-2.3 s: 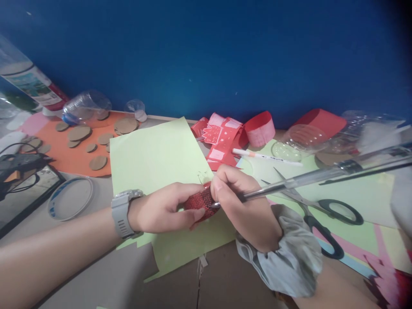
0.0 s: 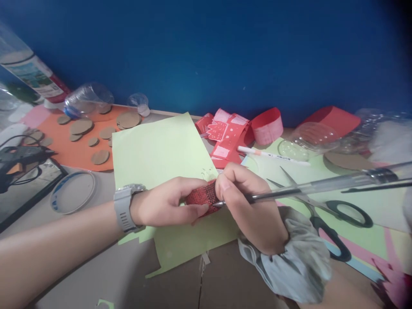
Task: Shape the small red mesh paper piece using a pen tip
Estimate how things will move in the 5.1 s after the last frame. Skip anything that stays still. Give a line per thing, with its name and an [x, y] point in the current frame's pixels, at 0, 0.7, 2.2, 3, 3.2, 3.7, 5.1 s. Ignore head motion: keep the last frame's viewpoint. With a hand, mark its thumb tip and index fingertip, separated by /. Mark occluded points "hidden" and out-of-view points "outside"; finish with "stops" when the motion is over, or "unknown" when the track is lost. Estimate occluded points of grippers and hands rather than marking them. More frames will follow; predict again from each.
clear pen with black cap: [312, 187] [317, 179] [308, 184] [311, 182] [311, 183] [315, 180] [329, 182]
left hand: [207, 212]/[202, 214] [206, 217]/[208, 214] [200, 216]/[203, 214] [200, 217]/[203, 215] [202, 216]/[204, 214] [202, 219]/[203, 215] [211, 215]/[202, 208]
right hand: [220, 179]/[229, 198] [224, 171]/[234, 192] [219, 183]/[231, 201] [219, 183]/[232, 201] [218, 182]/[231, 200] [219, 182]/[231, 199] [220, 177]/[226, 199]

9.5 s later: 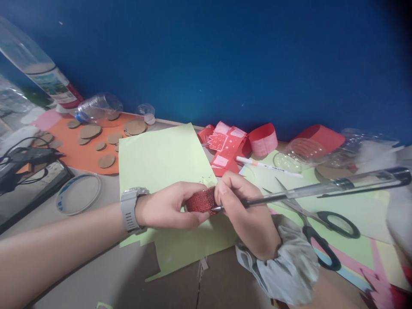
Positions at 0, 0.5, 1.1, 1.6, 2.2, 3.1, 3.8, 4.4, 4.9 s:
left hand: [208, 221]/[205, 216] [209, 215]/[205, 217] stops

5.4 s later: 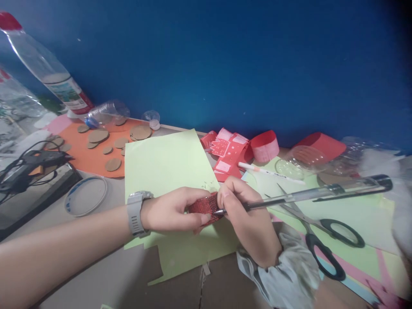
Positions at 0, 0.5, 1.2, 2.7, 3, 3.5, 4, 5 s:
clear pen with black cap: [304, 196] [299, 193] [309, 204] [308, 200] [307, 198] [308, 200] [309, 202] [307, 207]

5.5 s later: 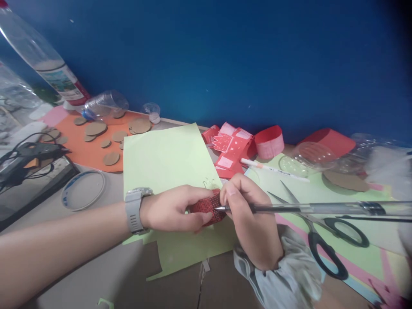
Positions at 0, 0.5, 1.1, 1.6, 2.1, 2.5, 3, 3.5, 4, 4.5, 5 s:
clear pen with black cap: [315, 208] [315, 210] [314, 208] [314, 207] [313, 206] [315, 203] [314, 211] [312, 210] [310, 207] [309, 206] [307, 205]
left hand: [213, 219]/[206, 221] [212, 219]/[205, 221] [214, 219]/[205, 221] [212, 219]/[205, 222] [212, 219]/[203, 220] [214, 211]/[206, 223] [215, 209]/[207, 222] [214, 212]/[203, 223] stops

